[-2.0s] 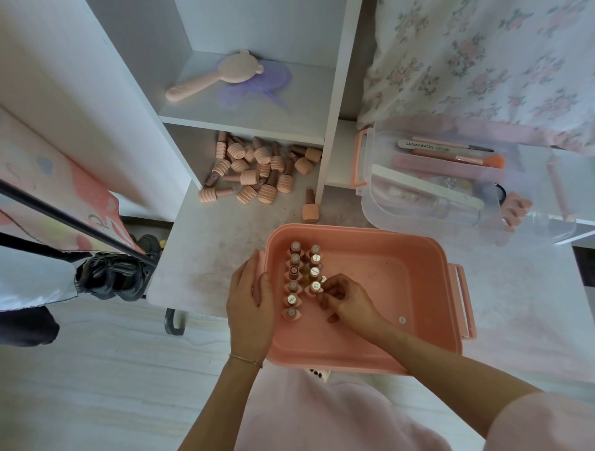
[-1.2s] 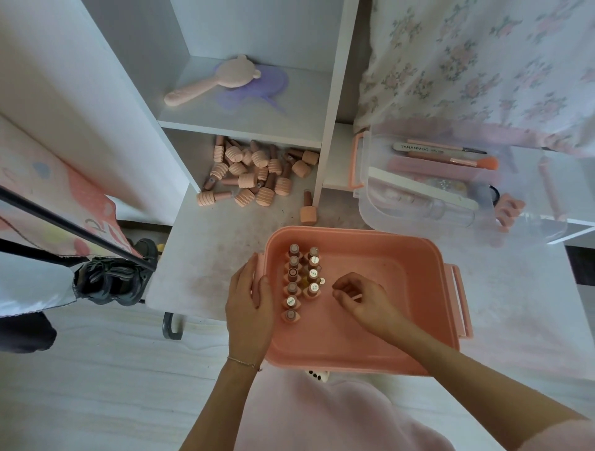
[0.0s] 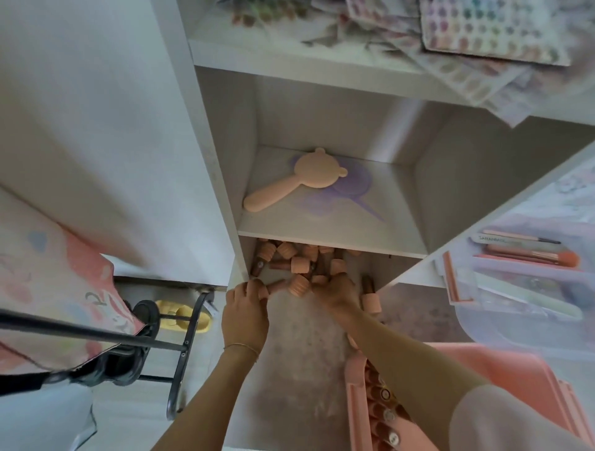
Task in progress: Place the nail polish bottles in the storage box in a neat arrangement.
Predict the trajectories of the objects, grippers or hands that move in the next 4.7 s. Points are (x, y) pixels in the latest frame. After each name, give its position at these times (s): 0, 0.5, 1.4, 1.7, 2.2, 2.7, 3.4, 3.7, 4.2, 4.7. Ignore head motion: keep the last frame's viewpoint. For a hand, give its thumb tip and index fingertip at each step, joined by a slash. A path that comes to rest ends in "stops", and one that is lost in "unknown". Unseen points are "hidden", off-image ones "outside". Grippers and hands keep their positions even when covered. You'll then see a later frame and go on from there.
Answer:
ribbed pink nail polish bottle: (270, 289) (268, 323) outside outside (416, 450) (414, 450) (414, 450) (408, 445) outside outside
ribbed pink nail polish bottle: (320, 277) (340, 289) (450, 433) (435, 439) (429, 439) (416, 439) (409, 429) (411, 432) (406, 429) (405, 427)
left hand: (261, 298)/(260, 290) (272, 320)/(269, 316) (403, 428)/(386, 412) (407, 430)/(398, 418) (401, 429)/(393, 416) (403, 430)/(389, 411) (409, 436)/(387, 409) (400, 428)/(386, 407) (411, 437)/(392, 411) (410, 436)/(414, 418)
right hand: (317, 276)/(320, 284) (332, 292)/(332, 287) (434, 440)/(426, 418) (427, 440)/(417, 416) (423, 439)/(421, 422) (415, 438)/(414, 429) (411, 433)/(407, 421) (410, 434)/(410, 425) (407, 433)/(404, 419) (434, 422)/(430, 423)

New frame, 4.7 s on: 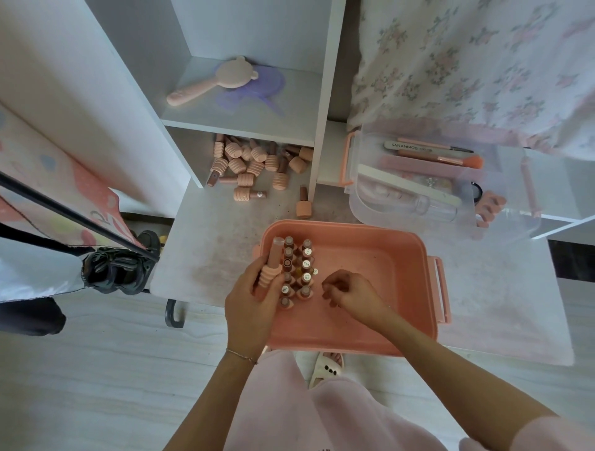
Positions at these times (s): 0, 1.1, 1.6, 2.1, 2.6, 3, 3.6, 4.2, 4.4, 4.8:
ribbed pink nail polish bottle: (272, 266) (332, 307) (324, 306) (310, 304) (306, 305) stops
left hand: (282, 274)/(275, 253) (259, 271)/(257, 259) (260, 271)/(256, 259) (260, 271)/(256, 259) (260, 271)/(257, 259) (260, 271)/(256, 259) (262, 267)/(259, 262) (213, 211)/(214, 202) (215, 189)/(215, 177) (225, 182)/(233, 174)
right hand: (324, 286)/(322, 287) (331, 310)/(327, 296) (328, 312)/(324, 305) (316, 310)/(316, 305) (311, 309)/(313, 304) (309, 309)/(311, 304) (333, 279)/(328, 279) (266, 185)/(264, 184) (256, 187)/(260, 184) (252, 191)/(261, 194)

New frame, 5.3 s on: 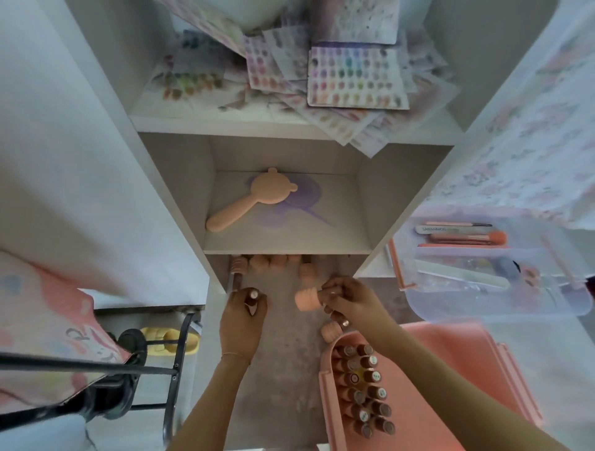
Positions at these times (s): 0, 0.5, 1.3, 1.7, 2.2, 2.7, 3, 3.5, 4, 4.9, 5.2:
ribbed pink nail polish bottle: (313, 299) (423, 368) (400, 349) (395, 351) (384, 347) stops
ribbed pink nail polish bottle: (252, 300) (283, 361) (335, 391) (340, 384) (338, 385) (340, 386) (341, 387) (367, 391) (414, 392) (396, 360) (391, 359)
left hand: (261, 294)/(258, 294) (276, 348)/(292, 347) (340, 383)/(322, 366) (343, 376)/(322, 354) (342, 377)/(320, 355) (342, 377)/(322, 355) (344, 378)/(322, 354) (360, 390)/(360, 354) (409, 403)/(404, 376) (334, 373)/(329, 350) (333, 373)/(329, 350)
right hand: (320, 294)/(321, 293) (428, 341)/(414, 347) (397, 357)/(391, 348) (388, 353)/(387, 347) (383, 351)/(378, 340) (380, 351)/(373, 340) (379, 353)/(374, 341) (400, 365)/(399, 363) (408, 384)/(409, 378) (393, 368)/(394, 358) (390, 365)/(390, 356)

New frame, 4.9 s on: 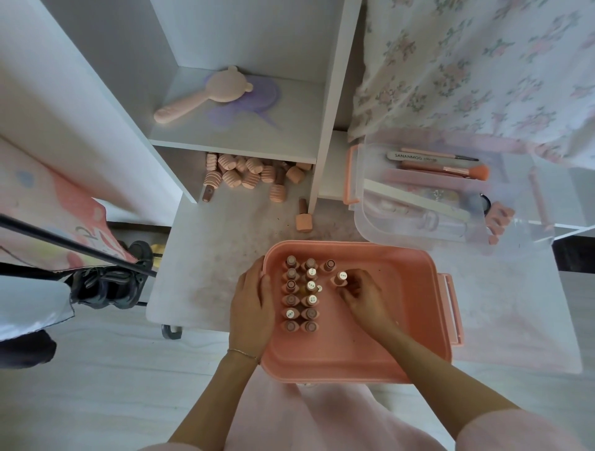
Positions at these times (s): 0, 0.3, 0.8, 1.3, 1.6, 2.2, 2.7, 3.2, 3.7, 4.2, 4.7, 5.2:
square pink nail polish bottle: (304, 219) (304, 219) (304, 219) (304, 219) (304, 219) (304, 219) (303, 214) (285, 218) (284, 215) (362, 299) (344, 295) (336, 289)
pink nail polish bottle: hidden hidden hidden hidden hidden hidden (291, 249) (287, 250) (245, 247) (255, 271) (269, 290) (270, 290)
left hand: (264, 272)/(268, 255) (264, 272)/(269, 255) (265, 273)/(269, 255) (265, 273)/(269, 254) (264, 273)/(269, 254) (250, 261)/(265, 253) (241, 238)/(243, 229) (287, 246)/(284, 235) (252, 248)/(245, 235) (261, 266)/(262, 260) (277, 285)/(275, 278) (280, 290)/(273, 279)
right hand: (339, 288)/(340, 279) (336, 285)/(336, 277) (332, 283)/(333, 278) (332, 283)/(332, 275) (336, 287)/(337, 271) (326, 234)/(319, 221) (297, 216)/(306, 227) (281, 220)/(289, 221) (280, 226)/(284, 213) (359, 307)/(359, 292) (341, 306)/(339, 293) (336, 296)/(339, 288)

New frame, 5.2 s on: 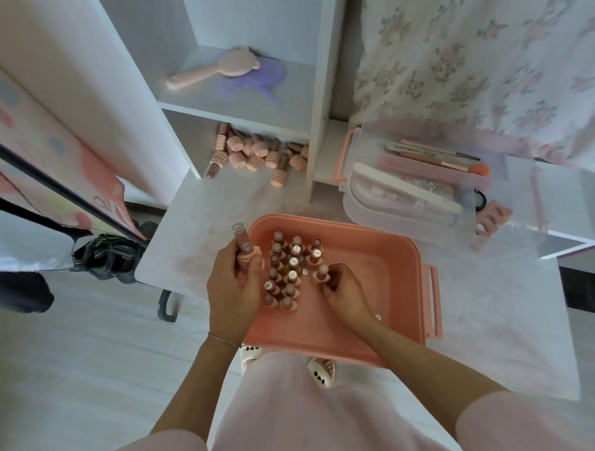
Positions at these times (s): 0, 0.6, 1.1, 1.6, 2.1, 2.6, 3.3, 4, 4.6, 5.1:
pink nail polish bottle: (246, 251) (250, 253) (251, 253) (250, 253) (251, 252) (286, 264) (329, 291) (323, 286) (312, 282) (312, 282)
left hand: (256, 254)/(253, 244) (258, 258)/(254, 243) (259, 259)/(255, 243) (260, 256)/(255, 245) (259, 258)/(255, 243) (293, 276)/(287, 258) (243, 260)/(238, 245) (239, 261)/(239, 251) stops
right hand: (320, 281)/(324, 274) (314, 278)/(319, 272) (313, 277)/(319, 271) (312, 277)/(319, 270) (312, 278)/(318, 271) (323, 271)/(319, 265) (326, 293)/(323, 284) (326, 292)/(321, 281) (312, 288)/(316, 283) (314, 288)/(319, 282)

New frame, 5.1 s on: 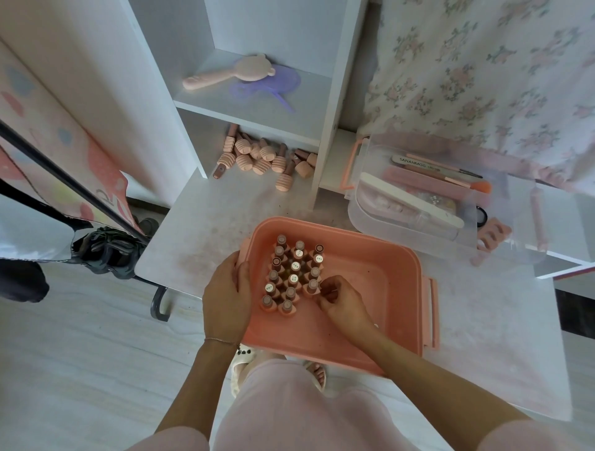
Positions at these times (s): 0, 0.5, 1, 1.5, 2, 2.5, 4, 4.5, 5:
ribbed pink nail polish bottle: (224, 164) (224, 164) (224, 164) (223, 161) (225, 164) (206, 193) (240, 282) stops
ribbed pink nail polish bottle: (284, 179) (284, 179) (284, 179) (287, 176) (259, 169) (262, 185) (321, 309) (312, 301) (310, 300)
left hand: (242, 262)/(243, 251) (243, 254)/(248, 254) (218, 193)/(215, 182) (218, 179)/(219, 168) (229, 177)/(220, 182) (214, 183)/(215, 184) (247, 270)/(240, 251) (250, 271)/(243, 253) (251, 270)/(246, 255)
right hand: (313, 293)/(319, 287) (323, 260)/(317, 257) (266, 176)/(266, 175) (286, 179)/(297, 177) (257, 172)/(251, 174) (250, 186)/(246, 184) (322, 312)/(322, 304) (310, 304)/(318, 300) (310, 304)/(318, 299)

